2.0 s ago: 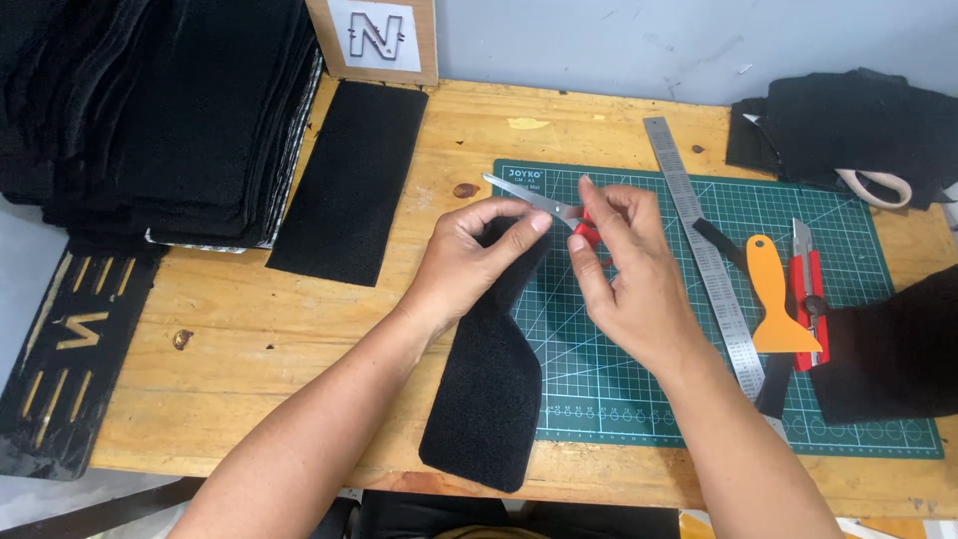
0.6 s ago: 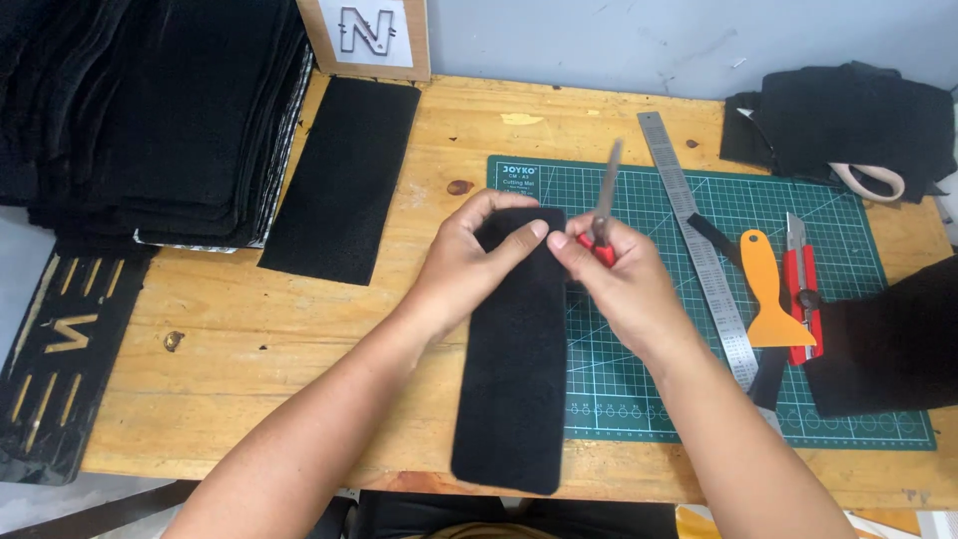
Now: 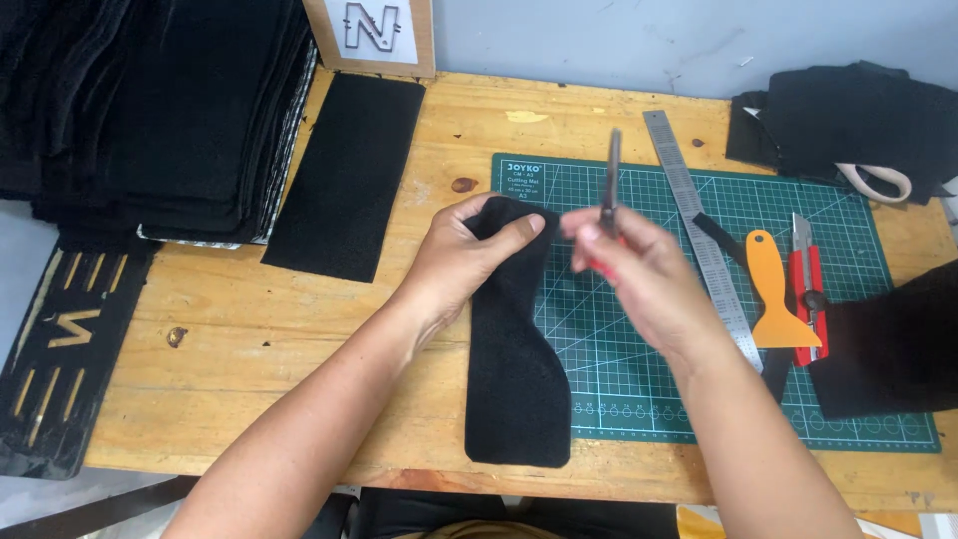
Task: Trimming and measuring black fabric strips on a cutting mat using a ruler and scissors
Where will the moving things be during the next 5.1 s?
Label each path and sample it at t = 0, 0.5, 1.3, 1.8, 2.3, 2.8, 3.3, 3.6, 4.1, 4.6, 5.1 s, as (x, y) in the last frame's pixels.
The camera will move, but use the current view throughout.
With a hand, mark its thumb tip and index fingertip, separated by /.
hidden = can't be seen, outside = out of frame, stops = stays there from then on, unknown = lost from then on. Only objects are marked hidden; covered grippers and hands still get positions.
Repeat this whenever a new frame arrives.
red-handled scissors: (608, 219) (607, 203) (578, 231) (579, 231) (581, 233) (589, 238) (579, 241) (580, 240) (610, 216) (660, 237) (667, 256)
black fabric strip with rounded corners: (512, 332) (490, 329) (484, 325) (482, 327) (482, 328) (477, 329) (471, 329) (470, 329) (484, 326) (528, 322) (529, 328)
left hand: (544, 222)/(533, 214) (523, 202)/(511, 194) (535, 218)/(538, 204) (540, 223)/(543, 211) (541, 223)/(544, 212) (541, 222)/(536, 222) (539, 222)/(542, 212) (538, 223)/(540, 216) (538, 214)/(539, 208) (522, 205)/(527, 178) (531, 214)/(533, 188)
right hand: (578, 230)/(564, 220) (619, 258)/(614, 202) (595, 293)/(590, 222) (598, 291)/(587, 220) (605, 291)/(588, 229) (608, 286)/(592, 237) (607, 299)/(585, 246) (608, 297)/(585, 240) (608, 274)/(614, 218) (656, 270)/(666, 256) (666, 296)/(676, 263)

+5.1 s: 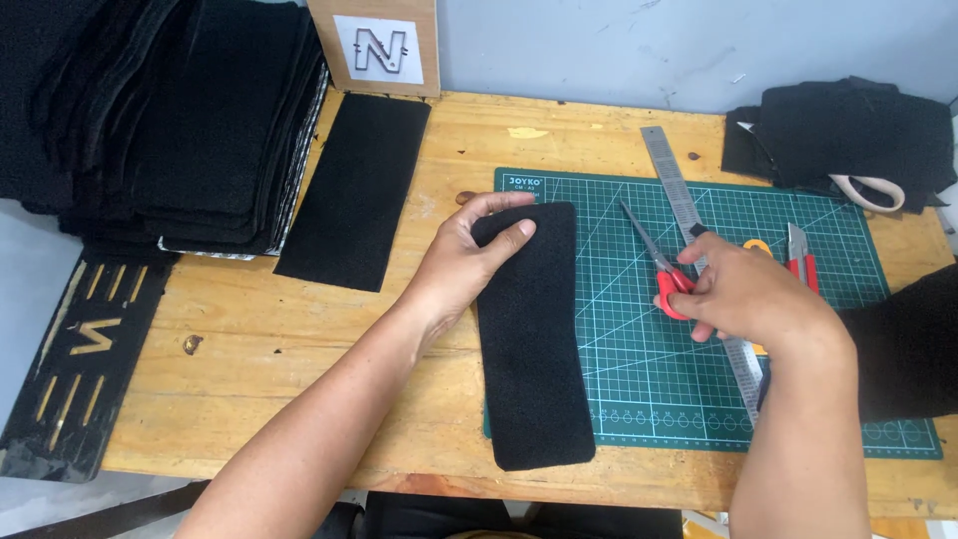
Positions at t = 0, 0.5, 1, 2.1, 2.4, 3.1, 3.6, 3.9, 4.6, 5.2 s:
red-handled scissors: (663, 265) (650, 251) (650, 251) (650, 251) (650, 251) (650, 251) (650, 251) (650, 251) (649, 259) (628, 222)
black fabric strip with rounded corners: (531, 335) (533, 340) (554, 327) (555, 317) (546, 335) (557, 315) (555, 310) (530, 313) (512, 320) (495, 323)
left hand: (531, 226)/(533, 202) (535, 232)/(539, 207) (468, 177)/(489, 201) (519, 212)/(514, 175) (533, 219)/(522, 181) (481, 204)/(439, 151) (485, 180)/(501, 172) (519, 204)/(520, 201) (517, 209)/(528, 202) (529, 223)/(541, 224)
right hand: (665, 304)/(674, 272) (650, 255)/(672, 242) (588, 249)/(586, 241) (597, 242)/(593, 240) (578, 255)/(576, 248) (608, 244)/(607, 241) (606, 243)/(607, 241) (596, 248)/(592, 253) (646, 269)/(663, 264) (626, 240)/(627, 208)

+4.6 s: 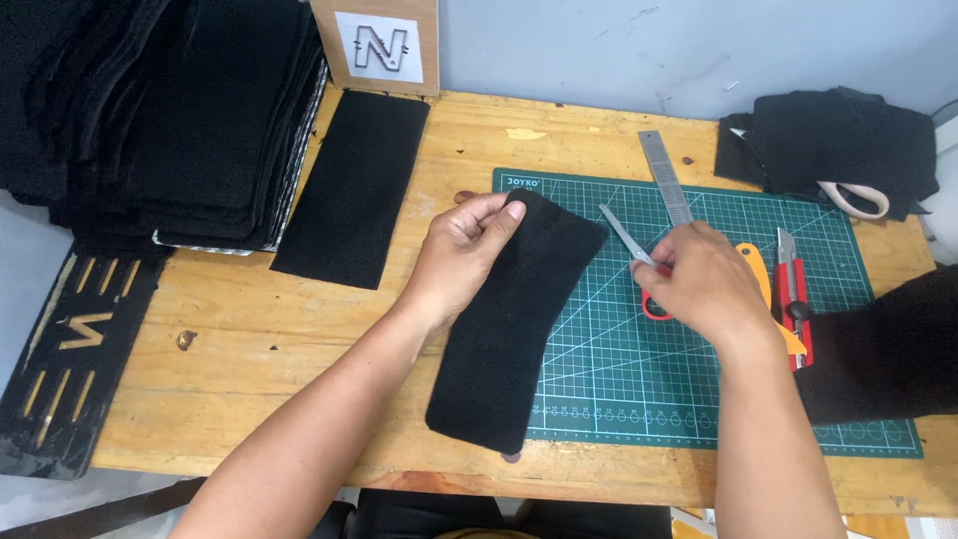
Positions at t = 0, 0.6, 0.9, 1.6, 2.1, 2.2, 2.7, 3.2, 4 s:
red-handled scissors: (644, 260) (626, 224) (614, 231) (592, 257) (581, 264) stops
black fabric strip with rounded corners: (509, 319) (493, 321) (492, 322) (487, 325) stops
left hand: (516, 209)/(527, 202) (528, 223)/(540, 225) (527, 224)/(540, 228) (531, 230)/(541, 237) (533, 233)/(546, 243) (534, 235)/(547, 244) (537, 238)/(550, 245) stops
right hand: (641, 270)/(657, 265) (623, 241)/(624, 210) (609, 248)/(599, 212) (629, 314)/(590, 257) (624, 326)/(586, 269) (619, 325)/(585, 271) stops

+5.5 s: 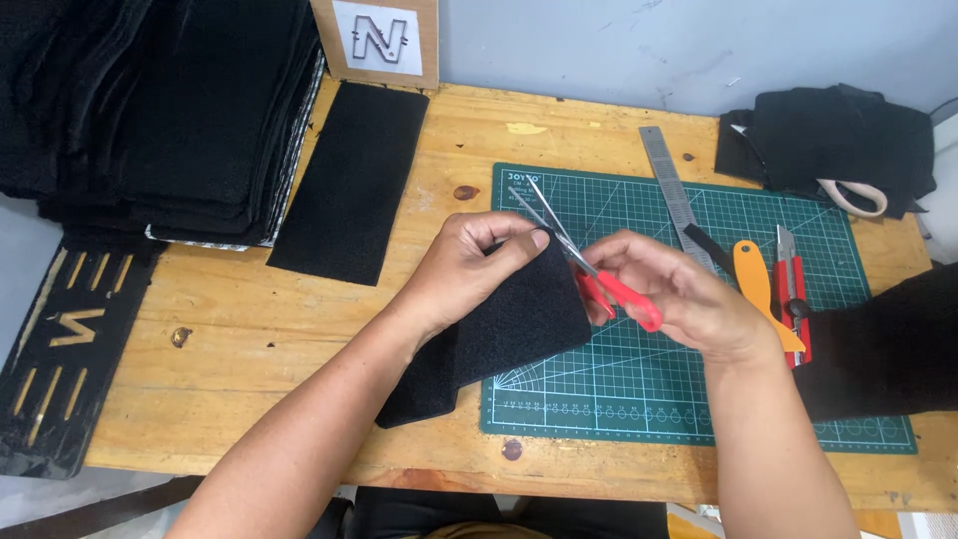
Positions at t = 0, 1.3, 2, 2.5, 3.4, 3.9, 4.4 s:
red-handled scissors: (585, 265) (574, 263) (637, 227) (649, 240) (664, 250) stops
black fabric strip with rounded corners: (486, 325) (486, 323) (495, 313) (500, 311) (494, 284) (472, 240) (368, 157)
left hand: (537, 240)/(550, 246) (539, 234)/(553, 243) (526, 207)/(534, 206) (503, 194)/(513, 187) (464, 168)/(471, 164) (417, 122)/(430, 120) (351, 264)/(355, 247)
right hand: (630, 314)/(587, 269) (604, 322)/(578, 273) (646, 268)/(650, 235) (657, 274)/(670, 253) unknown

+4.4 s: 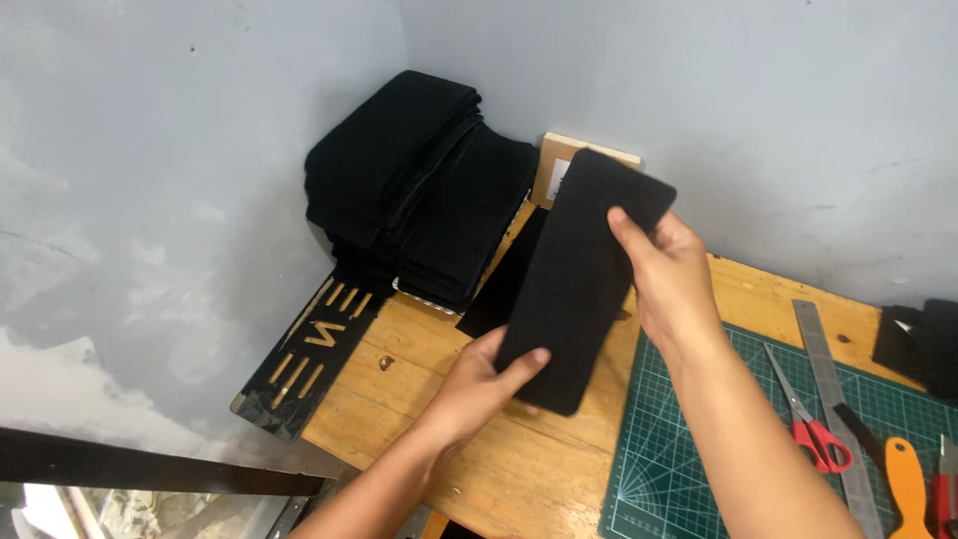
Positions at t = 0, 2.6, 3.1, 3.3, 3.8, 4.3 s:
black fabric strip with square corners: (504, 281) (504, 281) (504, 281) (504, 281) (541, 269) (615, 351)
left hand: (548, 350)/(545, 336) (884, 529)/(861, 537) (536, 356)/(522, 344) (543, 366)/(525, 337) (539, 335)/(535, 327) (601, 429)/(627, 409)
right hand: (612, 206)/(613, 193) outside (676, 455)/(666, 446) (636, 420)/(630, 414) (578, 312)/(572, 317) (665, 331)/(664, 314)

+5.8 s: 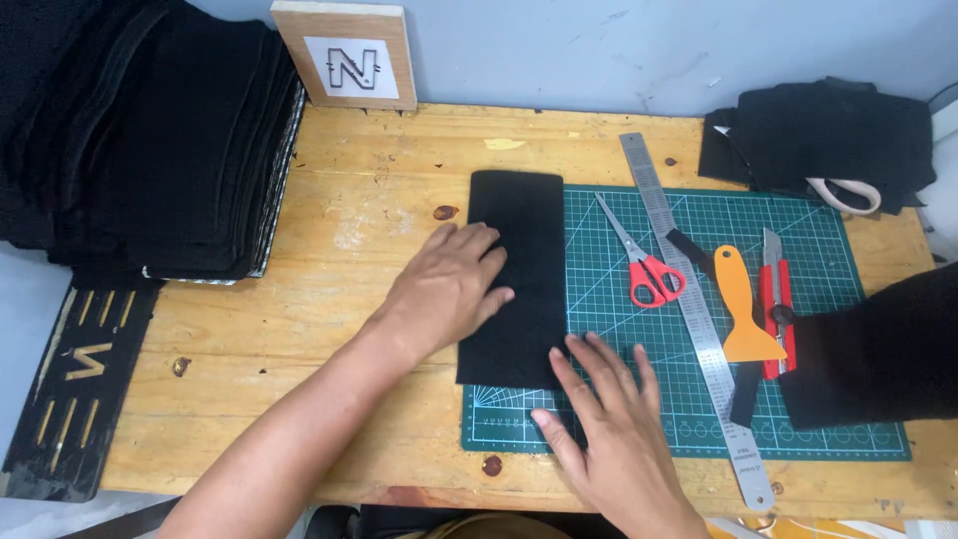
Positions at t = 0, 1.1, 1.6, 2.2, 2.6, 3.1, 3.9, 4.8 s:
black fabric strip with square corners: (515, 279) (533, 305) (535, 306) (536, 307) (536, 307) (532, 312) (516, 345) (531, 300)
left hand: (511, 298)/(503, 257) (484, 305)/(491, 261) (487, 310)/(494, 263) (487, 308)/(494, 262) (488, 308)/(494, 263) (488, 320)/(491, 271) (494, 345)/(471, 328) (497, 304)/(508, 271)
right hand: (538, 420)/(552, 356) (499, 463)/(486, 411) (499, 464)/(486, 416) (498, 460)/(479, 413) (499, 463)/(477, 414) (486, 469)/(477, 422) (539, 384)/(563, 332) (531, 445)/(493, 388)

